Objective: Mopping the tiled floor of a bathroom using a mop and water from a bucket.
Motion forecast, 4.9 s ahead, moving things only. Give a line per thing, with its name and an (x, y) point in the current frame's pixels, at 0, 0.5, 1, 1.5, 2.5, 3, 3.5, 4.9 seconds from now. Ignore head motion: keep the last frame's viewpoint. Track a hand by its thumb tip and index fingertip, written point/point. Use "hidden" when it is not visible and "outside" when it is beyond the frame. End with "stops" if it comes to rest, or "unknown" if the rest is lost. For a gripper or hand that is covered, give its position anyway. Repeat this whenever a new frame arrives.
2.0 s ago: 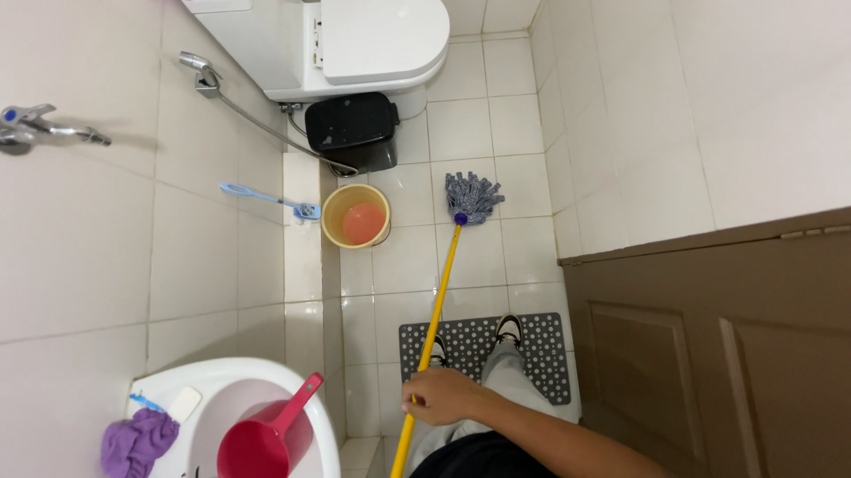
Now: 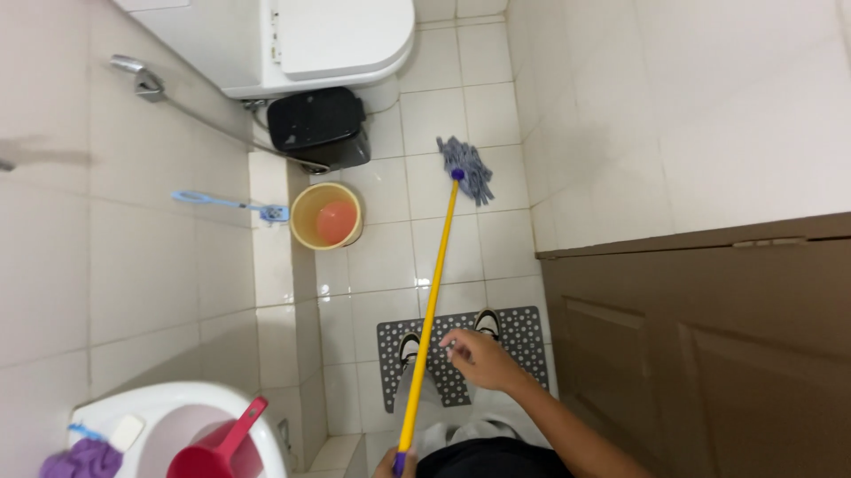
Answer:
yellow-handled string mop: hidden (484, 172) (421, 292) (436, 261) (527, 260) (518, 223) (510, 184) hidden
right hand: (450, 355)/(447, 347) (532, 279)/(524, 273) (478, 334)/(470, 336) (460, 311)/(459, 309) (570, 426)/(564, 426) unknown

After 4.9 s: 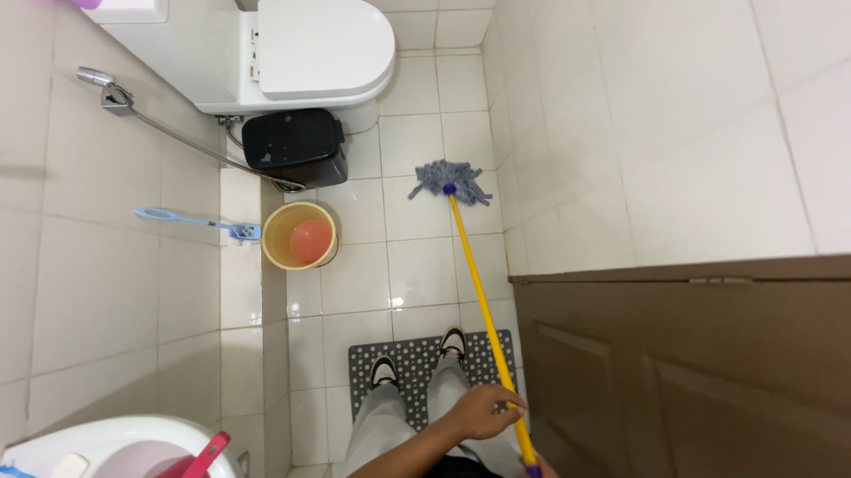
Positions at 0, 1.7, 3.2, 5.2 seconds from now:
yellow-handled string mop: hidden (474, 255) (458, 326) (558, 419)
left hand: (518, 412)/(520, 407) (509, 393)/(510, 385) (518, 416)/(518, 411) outside

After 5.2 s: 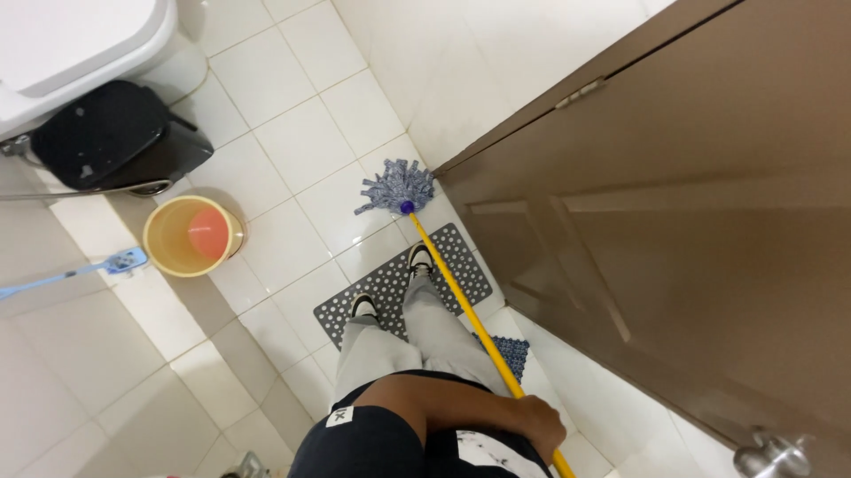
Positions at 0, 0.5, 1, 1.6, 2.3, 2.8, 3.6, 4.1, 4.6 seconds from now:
yellow-handled string mop: (455, 289) (407, 157) (427, 221) (393, 369) outside outside outside outside outside
left hand: (542, 459)/(542, 442) (471, 264)/(471, 240) (509, 334)/(513, 318) (472, 371)/(457, 374) (241, 470)/outside outside outside outside outside

